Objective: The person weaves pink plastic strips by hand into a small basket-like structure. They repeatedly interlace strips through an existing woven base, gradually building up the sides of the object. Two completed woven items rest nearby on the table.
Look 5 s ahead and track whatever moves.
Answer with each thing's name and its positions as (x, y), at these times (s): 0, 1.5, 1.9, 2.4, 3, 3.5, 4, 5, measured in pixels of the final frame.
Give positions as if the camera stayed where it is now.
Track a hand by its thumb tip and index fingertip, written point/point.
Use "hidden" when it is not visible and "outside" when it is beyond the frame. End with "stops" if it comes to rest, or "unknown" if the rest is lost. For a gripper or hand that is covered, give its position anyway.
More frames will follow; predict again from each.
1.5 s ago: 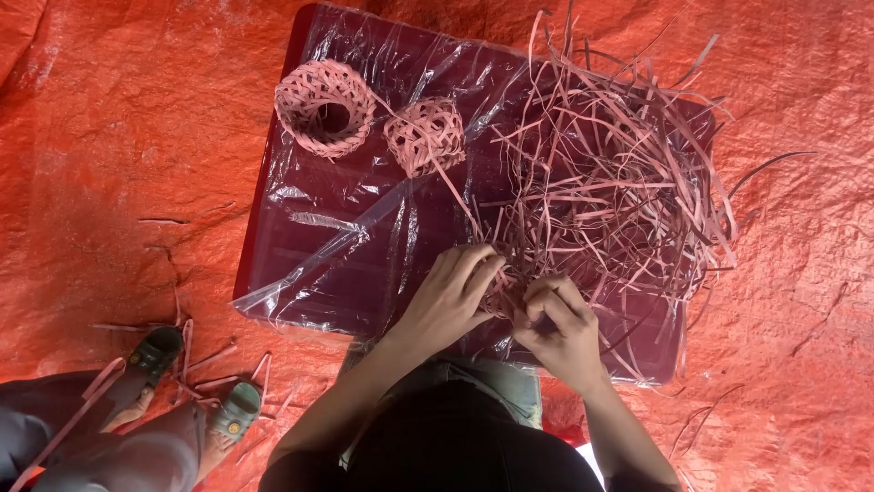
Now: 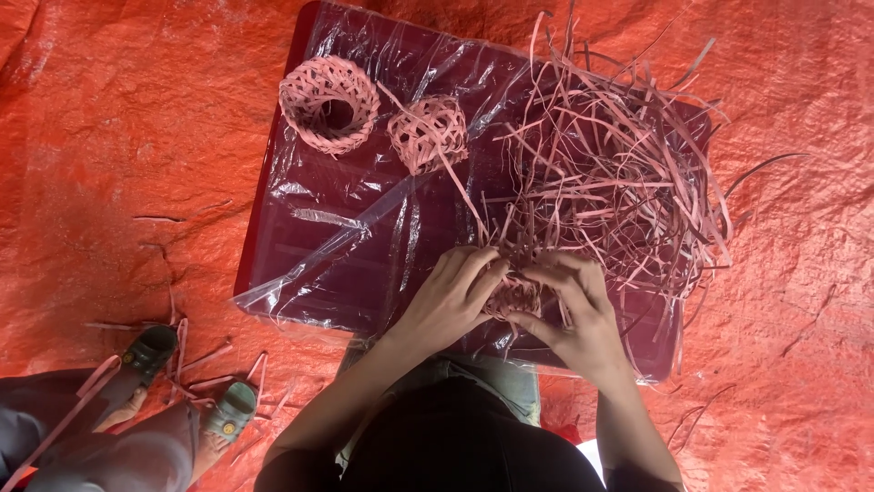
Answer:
left hand: (509, 301)/(505, 264) (484, 285)/(502, 263) (476, 280)/(506, 261) (478, 278)/(510, 260) (484, 276)/(506, 261) (486, 275)/(506, 259) (497, 278)/(511, 257) (475, 288)/(504, 254)
right hand: (513, 309)/(525, 267) (498, 313)/(513, 281) (495, 301)/(511, 277) (499, 299)/(510, 265) (512, 296)/(520, 266) (504, 295)/(521, 262) (511, 289)/(516, 268) (541, 284)/(538, 267)

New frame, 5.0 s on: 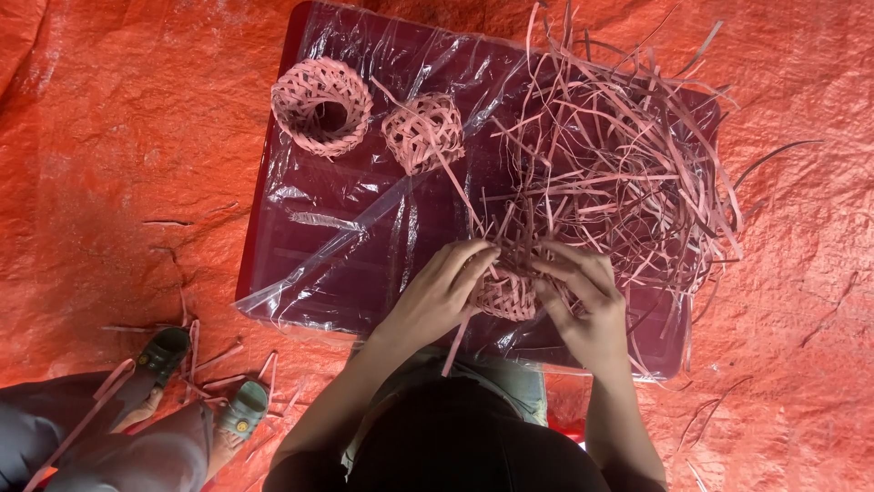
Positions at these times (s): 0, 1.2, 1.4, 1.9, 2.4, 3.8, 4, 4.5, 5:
partly woven pink basket: (507, 290) (515, 293) (511, 290) (517, 298) (513, 292) (534, 294) (535, 296) (532, 302) (527, 300)
left hand: (473, 286)/(500, 252) (500, 290)/(523, 247) (504, 299)/(518, 242) (498, 309)/(516, 250) (496, 317)/(504, 251) (502, 311)/(531, 276) (503, 312)/(532, 277) (508, 310)/(526, 278) (508, 295)/(518, 273)
right hand: (540, 281)/(535, 264) (479, 340)/(496, 314) (512, 317)/(511, 310) (557, 318)/(548, 306) (544, 342)/(536, 345) (533, 337)/(528, 340) (526, 335)/(522, 339) (519, 338)/(521, 330) (518, 365)/(522, 348)

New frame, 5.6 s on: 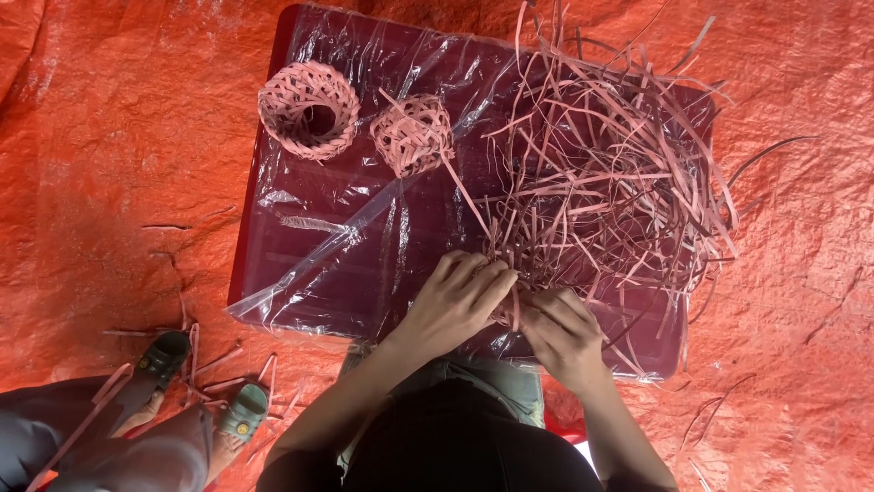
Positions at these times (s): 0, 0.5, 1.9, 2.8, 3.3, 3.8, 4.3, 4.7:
partly woven pink basket: (513, 303) (507, 302) (522, 309) (488, 281) (493, 284) (493, 294) (486, 298) (495, 303)
left hand: (505, 299)/(512, 278) (506, 308)/(515, 308) (477, 371)/(517, 321) (462, 279)/(434, 274) (470, 267)/(463, 281) (476, 272)/(470, 286) (473, 291)/(478, 243) (489, 313)/(501, 240)
right hand: (519, 309)/(515, 320) (517, 319)/(516, 320) (526, 309)/(525, 301) (496, 279)/(493, 277) (503, 273)/(493, 276) (505, 272)/(483, 273) (503, 280)/(487, 284) (511, 280)/(505, 279)

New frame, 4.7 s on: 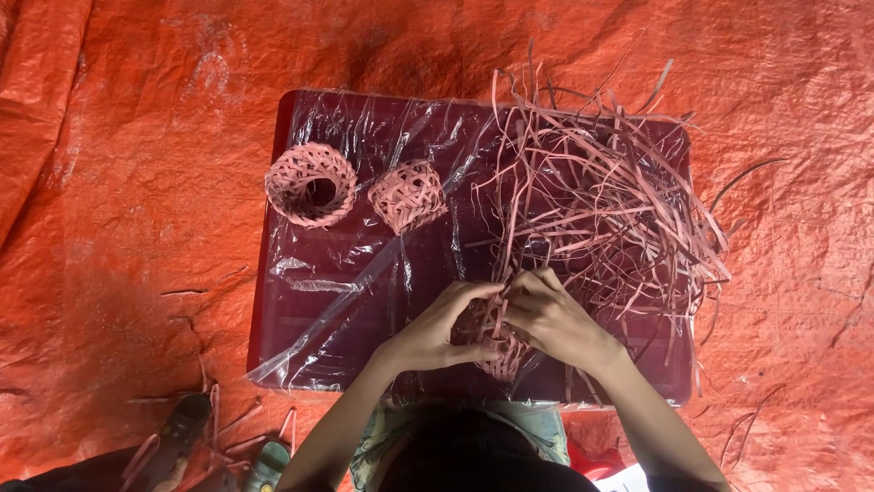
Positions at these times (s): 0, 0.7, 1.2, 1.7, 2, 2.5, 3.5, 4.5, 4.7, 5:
partly woven pink basket: (500, 348) (503, 357) (501, 356) (495, 354) (490, 352) (490, 354) (494, 333) (488, 335) stops
left hand: (494, 360)/(499, 288) (486, 369)/(501, 298) (491, 353)/(499, 301) (485, 340)/(499, 300) (483, 336)/(493, 294) (485, 338)/(493, 302) (460, 304)/(462, 277) (485, 309)/(485, 299) (492, 313)/(490, 312) (479, 309)/(480, 315)
right hand: (514, 323)/(508, 324) (519, 316)/(513, 316) (511, 301)/(503, 299) (512, 311)/(514, 304) (511, 332)/(499, 331) (512, 350)/(506, 349) (536, 330)/(548, 286) (497, 326)/(516, 294) (492, 331)/(513, 300) (491, 329)/(511, 308)

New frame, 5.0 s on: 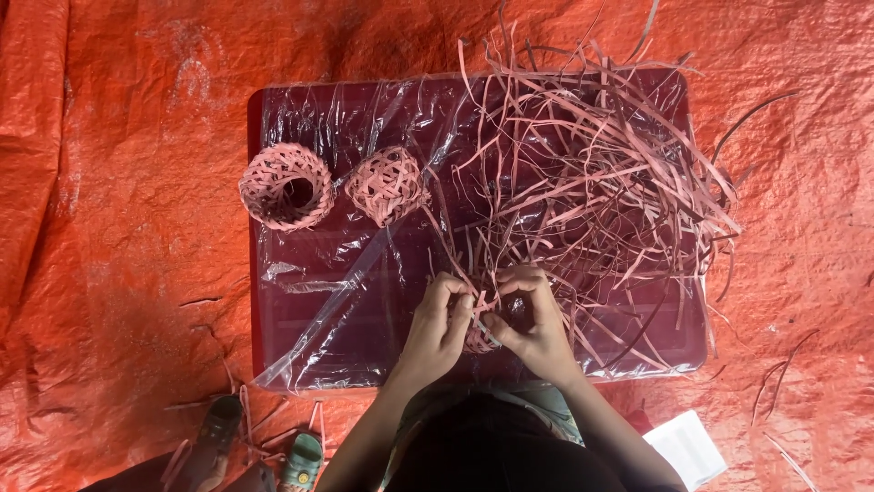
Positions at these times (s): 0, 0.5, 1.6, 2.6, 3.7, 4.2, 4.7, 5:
left hand: (468, 296)/(469, 302) (467, 314)/(481, 299) (480, 327)/(485, 328) (481, 316)/(487, 300) (471, 319)/(470, 280) (473, 321)/(472, 282) (479, 323)/(477, 285) (482, 323)/(483, 284)
right hand: (483, 314)/(501, 291) (488, 313)/(503, 287) (491, 320)/(499, 285) (484, 326)/(492, 286) (494, 310)/(506, 305) (487, 298)/(486, 293) (500, 297)/(492, 294) (505, 303)/(494, 307)

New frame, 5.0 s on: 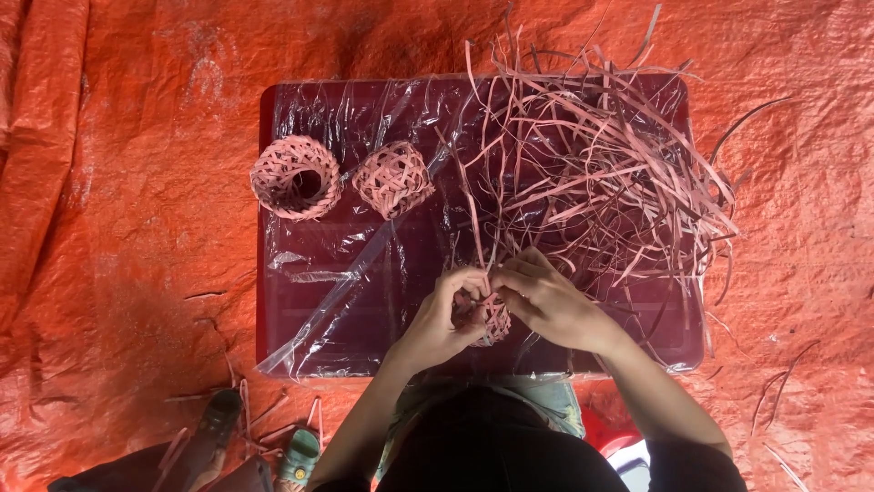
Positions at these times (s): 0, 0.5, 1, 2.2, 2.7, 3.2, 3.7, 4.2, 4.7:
left hand: (483, 311)/(484, 273) (480, 306)/(480, 274) (478, 302)/(473, 273) (481, 304)/(482, 277) (478, 308)/(474, 276) (480, 313)/(457, 262) (481, 317)/(472, 269) stops
right hand: (505, 291)/(494, 296) (501, 289)/(486, 299) (503, 294)/(492, 296) (493, 292)/(493, 297) (495, 318)/(486, 308) (547, 300)/(543, 292) (503, 290)/(499, 274) (499, 295)/(490, 281) (512, 280)/(506, 264)

